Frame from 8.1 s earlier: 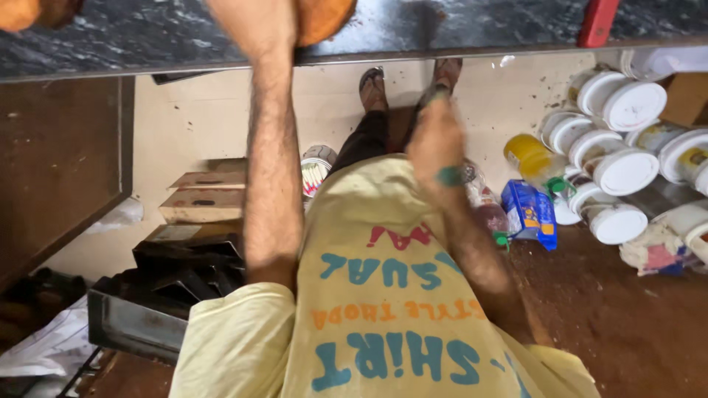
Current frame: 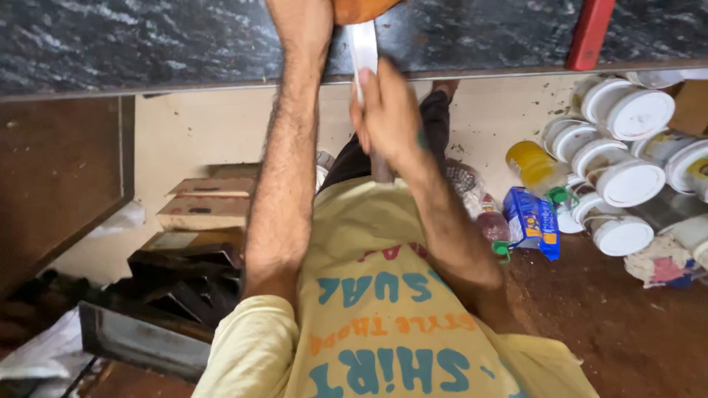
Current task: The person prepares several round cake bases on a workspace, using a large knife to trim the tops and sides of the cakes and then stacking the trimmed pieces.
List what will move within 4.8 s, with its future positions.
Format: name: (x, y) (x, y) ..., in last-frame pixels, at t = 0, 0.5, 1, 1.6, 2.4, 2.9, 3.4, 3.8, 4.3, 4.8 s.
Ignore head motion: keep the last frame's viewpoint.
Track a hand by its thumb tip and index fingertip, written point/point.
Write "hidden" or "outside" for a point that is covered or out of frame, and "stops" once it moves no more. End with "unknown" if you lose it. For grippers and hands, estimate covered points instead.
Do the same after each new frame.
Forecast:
long knife with wooden handle: (366, 75) (368, 120) (518, 38) outside stops
right hand: (361, 77)/(356, 99) (371, 144)/(372, 153) (510, 105)/(511, 103) outside outside outside outside outside outside outside

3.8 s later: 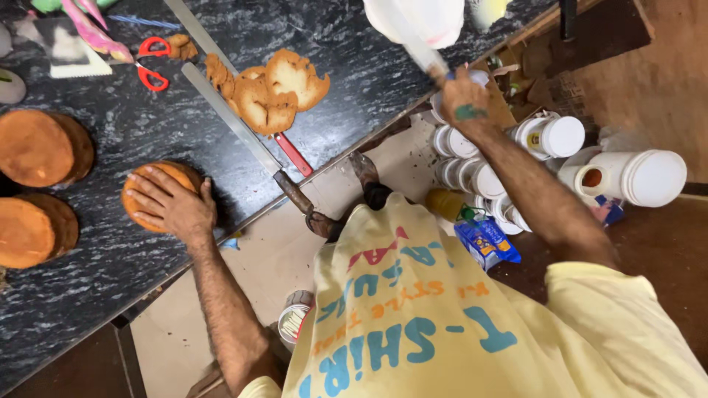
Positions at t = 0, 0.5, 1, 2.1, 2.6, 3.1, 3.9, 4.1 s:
palette knife with blue handle: (426, 57) (474, 52) (462, 60) (419, 44) (428, 64) (477, 78) (292, 151) (186, 213)
round brown sponge cake: (161, 196) (161, 196) (161, 196) (161, 196) (161, 196) (182, 191) (183, 219) (138, 294)
left hand: (209, 178)/(142, 165) (182, 163)/(133, 173) (182, 164)/(152, 186) (221, 169)/(162, 173) (224, 177)/(166, 179) (197, 194)/(139, 204) (180, 207)/(157, 216) (141, 286)/(132, 280)
right hand: (448, 89)/(432, 72) (477, 74)/(483, 47) (460, 91)/(463, 67) (427, 73)/(435, 49) (433, 133)/(429, 95) (485, 117)/(482, 119) (379, 166)/(368, 138) (274, 170)/(257, 156)

